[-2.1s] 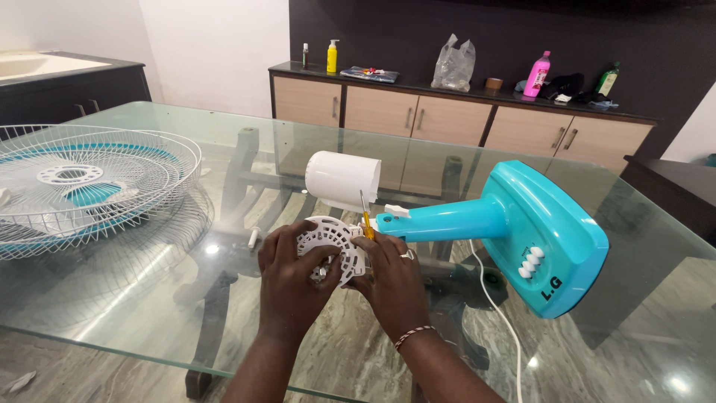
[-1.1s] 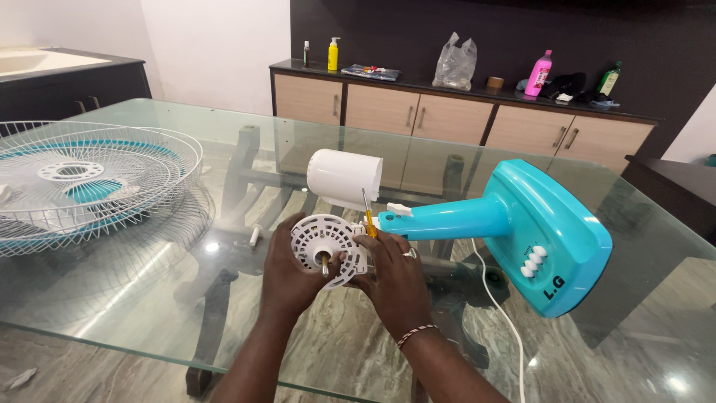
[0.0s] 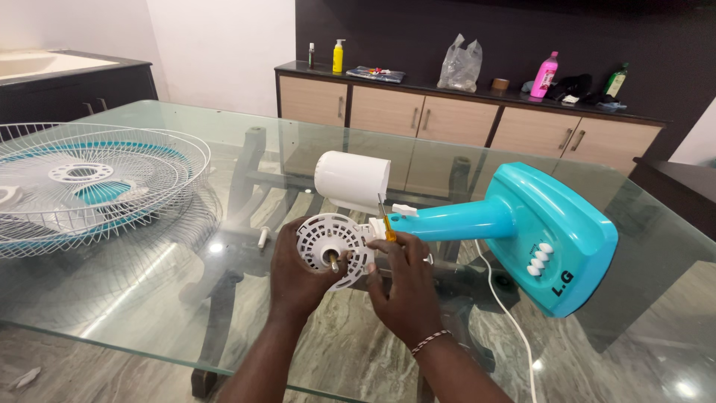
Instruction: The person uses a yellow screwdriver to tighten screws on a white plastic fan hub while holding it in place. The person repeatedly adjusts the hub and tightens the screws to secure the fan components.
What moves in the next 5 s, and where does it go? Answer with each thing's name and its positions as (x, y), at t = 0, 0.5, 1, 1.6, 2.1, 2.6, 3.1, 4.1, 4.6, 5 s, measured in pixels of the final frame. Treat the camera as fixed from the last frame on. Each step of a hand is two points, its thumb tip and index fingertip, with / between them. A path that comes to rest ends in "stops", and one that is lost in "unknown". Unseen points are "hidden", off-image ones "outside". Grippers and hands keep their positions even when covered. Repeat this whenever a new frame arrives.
yellow screwdriver: (387, 224) (373, 232) (376, 231) (373, 228) (368, 230) (376, 232) (377, 232) (371, 233) (375, 233) (383, 231)
right hand: (369, 269)/(372, 244) (358, 268)/(359, 255) (352, 263)/(360, 253) (354, 263)/(362, 252) (359, 267)/(355, 252) (356, 266)/(359, 255) stops

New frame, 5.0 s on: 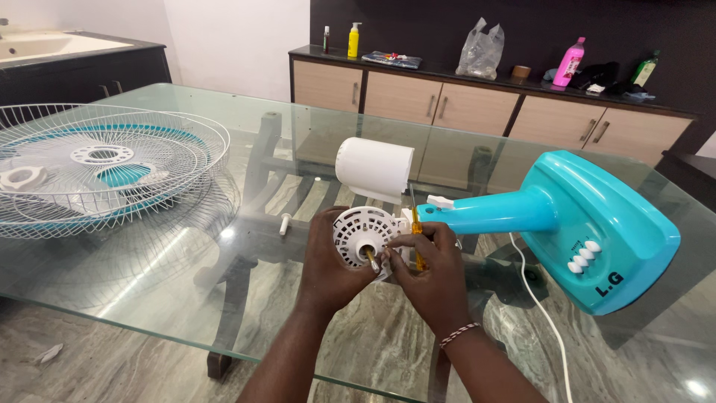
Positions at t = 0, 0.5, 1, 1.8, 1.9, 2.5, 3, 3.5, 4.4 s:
yellow screwdriver: (416, 222) (403, 222) (405, 224) (416, 223) (413, 223) (411, 221) (412, 221) (411, 227) (406, 282)
right hand: (387, 256)/(394, 244) (384, 259)/(389, 245) (387, 259)/(391, 247) (388, 256)/(394, 244) (388, 257)/(393, 245) (386, 257)/(394, 245) (389, 256)/(391, 246) (399, 261)/(392, 246) (404, 294)/(405, 263)

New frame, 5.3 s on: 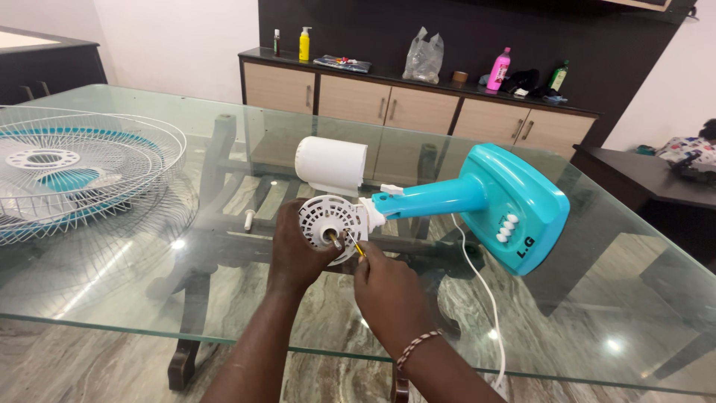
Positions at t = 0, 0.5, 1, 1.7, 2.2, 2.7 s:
yellow screwdriver: (360, 251) (358, 250) (360, 248) (364, 253) (362, 254) (364, 235)
right hand: (363, 267)/(362, 251) (353, 254)/(364, 255) (355, 251)/(361, 256) (361, 256)/(366, 263) (359, 258)/(368, 260) (351, 240)/(361, 242)

